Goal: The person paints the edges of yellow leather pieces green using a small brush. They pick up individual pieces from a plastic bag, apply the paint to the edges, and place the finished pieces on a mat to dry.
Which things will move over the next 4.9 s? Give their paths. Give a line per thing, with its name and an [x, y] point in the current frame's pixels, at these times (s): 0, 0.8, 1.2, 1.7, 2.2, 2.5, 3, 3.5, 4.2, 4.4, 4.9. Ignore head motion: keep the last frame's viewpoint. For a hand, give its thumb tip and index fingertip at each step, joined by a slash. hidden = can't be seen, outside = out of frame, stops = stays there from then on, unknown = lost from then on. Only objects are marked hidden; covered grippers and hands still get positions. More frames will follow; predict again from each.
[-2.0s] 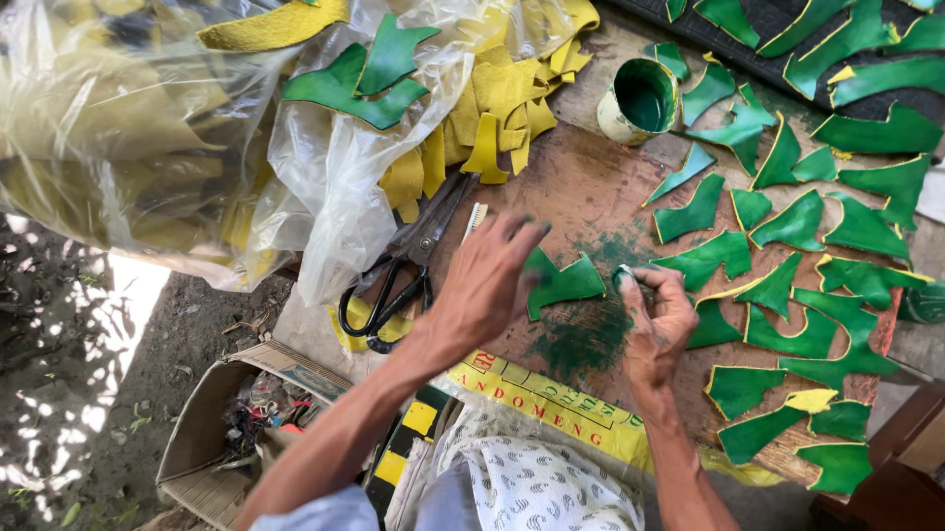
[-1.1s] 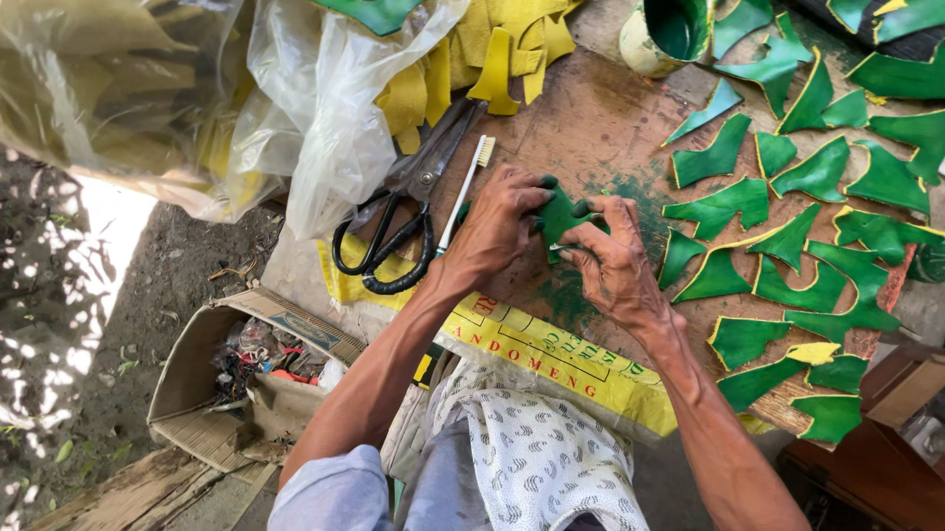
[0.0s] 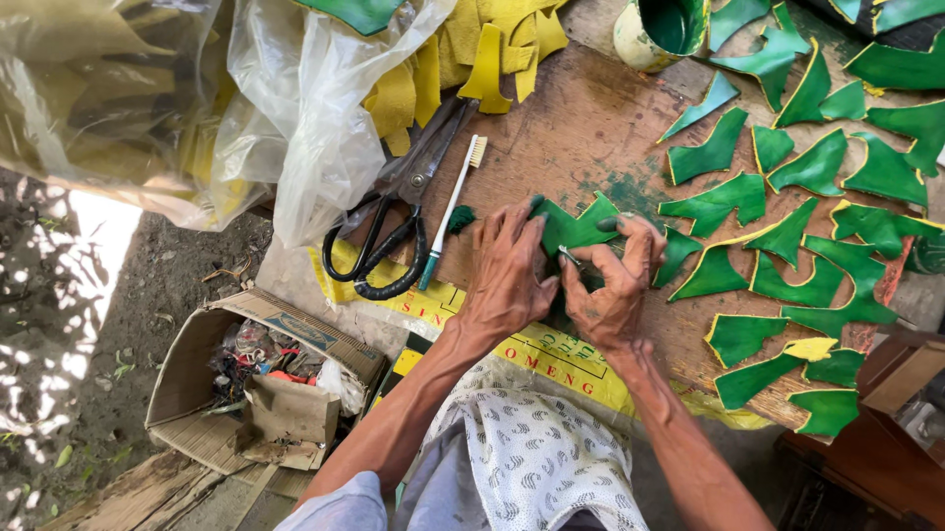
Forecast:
green T-shaped leather piece: [573, 229] [570, 230] [566, 238] [567, 235] [575, 233] [581, 230] [571, 216] [563, 253] [567, 230] [560, 244] [572, 226]
small green-stained paint dauber: [567, 255] [577, 233] [596, 225] [578, 220] [629, 210] [657, 202] [610, 215] [584, 237] [559, 237] [568, 210] [551, 229]
left hand: [554, 284]/[542, 215] [554, 282]/[542, 210] [555, 286]/[543, 212] [557, 284]/[541, 204] [555, 284]/[542, 210] [535, 267]/[551, 197] [535, 249]/[523, 206] [521, 268]/[513, 236] [531, 261]/[512, 244] [532, 262]/[511, 240] [530, 264]/[509, 220]
right hand: [566, 266]/[577, 261] [578, 243]/[593, 240] [592, 220]/[604, 225] [590, 221]/[602, 220] [627, 216]/[641, 218] [659, 209]/[671, 206] [614, 224]/[626, 213] [580, 246]/[592, 238] [558, 243]/[571, 241] [564, 216]/[580, 212] [551, 239]/[562, 224]

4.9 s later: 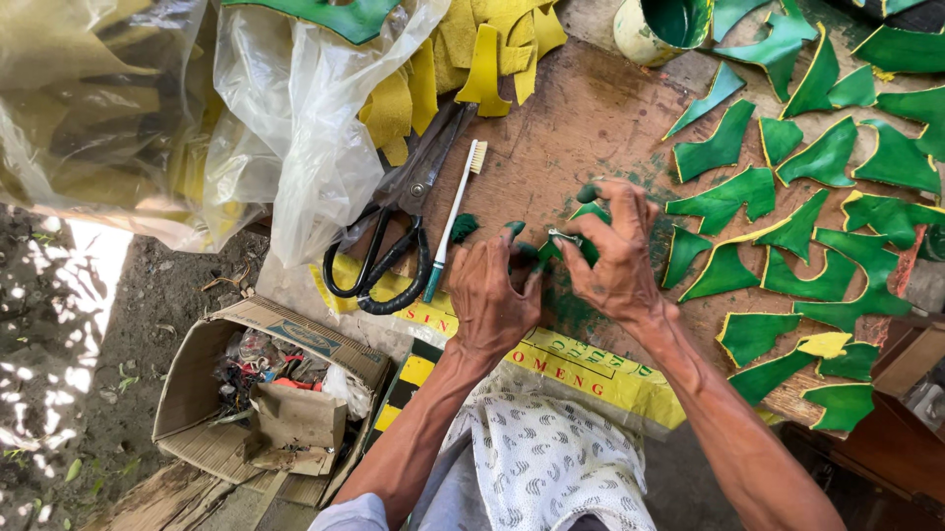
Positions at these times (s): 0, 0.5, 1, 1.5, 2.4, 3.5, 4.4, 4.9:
small green-stained paint dauber: [558, 235] [556, 243] [550, 248] [571, 231] [556, 244] [595, 223] [605, 261] [569, 252]
left hand: [538, 271]/[516, 228] [534, 275]/[517, 225] [533, 276]/[513, 227] [537, 272]/[515, 224] [545, 263]/[520, 233] [541, 265]/[524, 237] [529, 257]/[557, 214] [525, 256]/[552, 225]
right hand: [558, 245]/[569, 230] [555, 250]/[562, 234] [554, 259]/[559, 242] [570, 238]/[582, 229] [553, 250]/[569, 244] [598, 230]/[610, 229] [606, 270]/[619, 260] [569, 262]/[582, 257]

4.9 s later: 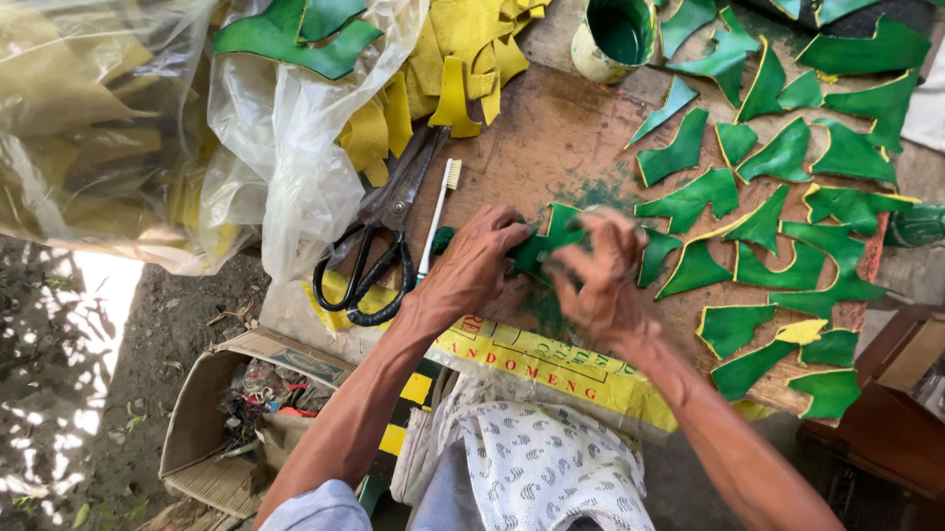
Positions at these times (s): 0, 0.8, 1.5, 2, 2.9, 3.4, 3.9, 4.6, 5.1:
green T-shaped leather piece: [546, 240] [551, 246] [555, 246] [554, 250] [544, 261] [548, 250] [546, 245] [547, 252] [541, 237]
small green-stained paint dauber: [548, 261] [556, 259] [605, 212] [566, 281] [653, 184] [636, 31] [630, 30] [644, 19] [564, 278]
left hand: [506, 267]/[528, 236] [505, 258]/[530, 229] [503, 257]/[532, 229] [511, 262]/[530, 235] [512, 285]/[511, 232] [508, 268]/[515, 220] [497, 261]/[515, 216] [493, 262]/[520, 218] [498, 243]/[516, 206]
right hand: [548, 271]/[561, 266] [556, 268]/[567, 262] [602, 221]/[612, 217] [574, 284]/[572, 281] [657, 193]/[671, 182] [641, 46]/[648, 32] [644, 45]/[642, 32] [645, 31]/[654, 23] [566, 287]/[573, 273]

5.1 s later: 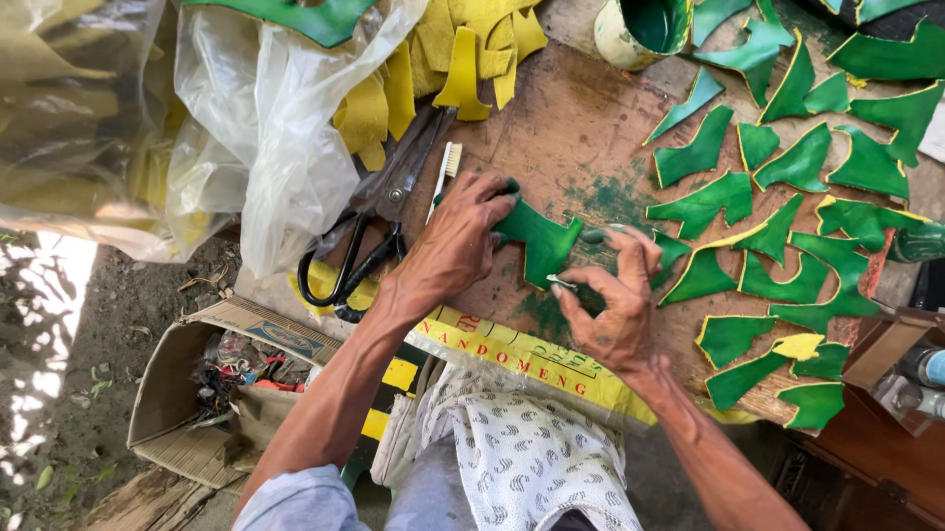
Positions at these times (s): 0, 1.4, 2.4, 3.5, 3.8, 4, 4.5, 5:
small green-stained paint dauber: [558, 282] [544, 268] [560, 218] [556, 245] [542, 253] [578, 204] [626, 188] [611, 232]
left hand: [491, 240]/[513, 204] [490, 241]/[510, 187] [485, 244]/[506, 186] [494, 240]/[511, 179] [493, 242]/[512, 182] [493, 247]/[512, 188] [482, 241]/[512, 188] [502, 293]/[495, 235]
right hand: [560, 291]/[568, 278] [550, 266]/[561, 261] [556, 217]/[572, 213] [560, 246]/[576, 242] [554, 246]/[568, 241] [571, 210]/[582, 209] [615, 196]/[631, 198] [610, 238]/[623, 228]

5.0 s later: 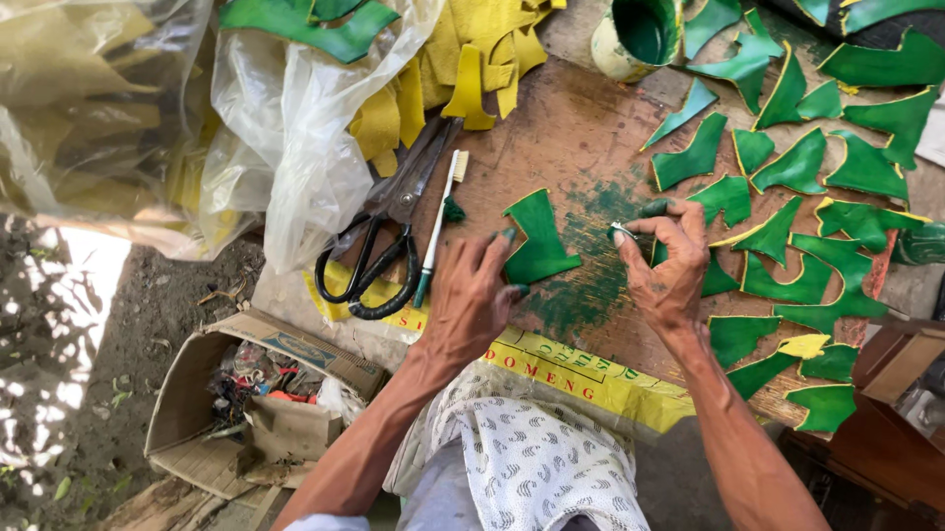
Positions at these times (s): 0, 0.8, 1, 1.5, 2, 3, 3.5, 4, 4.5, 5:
green T-shaped leather piece: [537, 243] [543, 271] [537, 272] [571, 217] outside outside outside hidden hidden hidden
small green-stained paint dauber: [619, 230] [571, 237] [553, 244] [638, 220] [633, 189] [636, 183] [620, 198] [663, 164] [759, 84] [728, 29]
small green pointed leather piece: hidden hidden hidden outside outside outside outside outside [551, 202] [539, 222]
left hand: [514, 291]/[506, 234] [495, 281]/[514, 239] [494, 281]/[511, 237] [514, 238]/[549, 200] outside unknown
right hand: [618, 236]/[630, 226] [567, 250]/[577, 245] [564, 232]/[576, 225] [638, 229]/[648, 221] [640, 199]/[651, 192] [646, 188]/[648, 172] [631, 201]/[631, 185] [664, 173]/[673, 156] [764, 90]/[781, 77] [747, 23]/[742, 12]

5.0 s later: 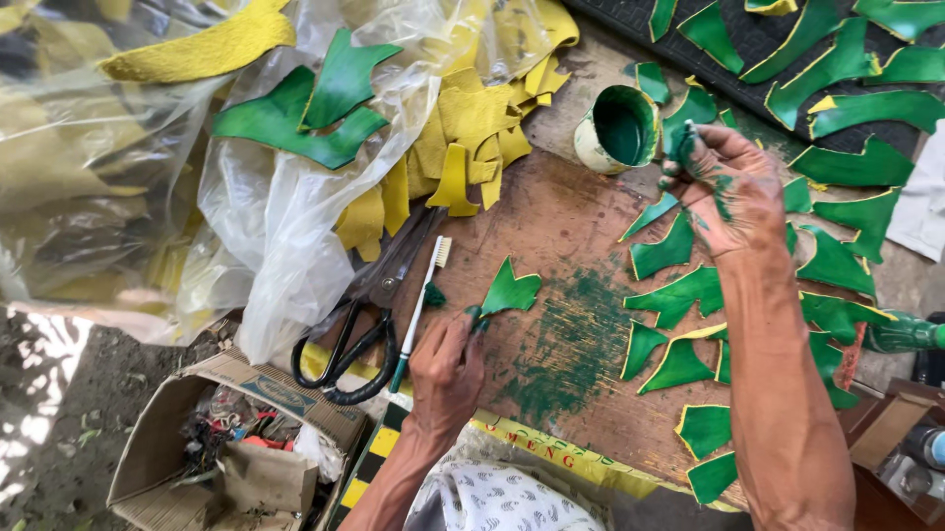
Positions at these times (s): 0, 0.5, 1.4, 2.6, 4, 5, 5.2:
small green-stained paint dauber: [682, 145] [625, 132] [638, 124] [662, 111] [643, 148] [537, 325] [515, 337]
small green pointed leather piece: [508, 292] [510, 296] [513, 299] [513, 295] [516, 292] [531, 313] [531, 310]
left hand: [474, 335]/[472, 313] [476, 329]/[470, 313] [477, 331]/[473, 316] [477, 327]/[472, 313] [479, 336]/[475, 320] [495, 365]/[480, 360] [497, 365]/[477, 369]
right hand: [699, 143]/[695, 131] [634, 143]/[639, 139] [628, 136]/[642, 124] [670, 110]/[664, 92] [643, 153]/[644, 150] [527, 333]/[541, 335] [520, 345]/[531, 346]

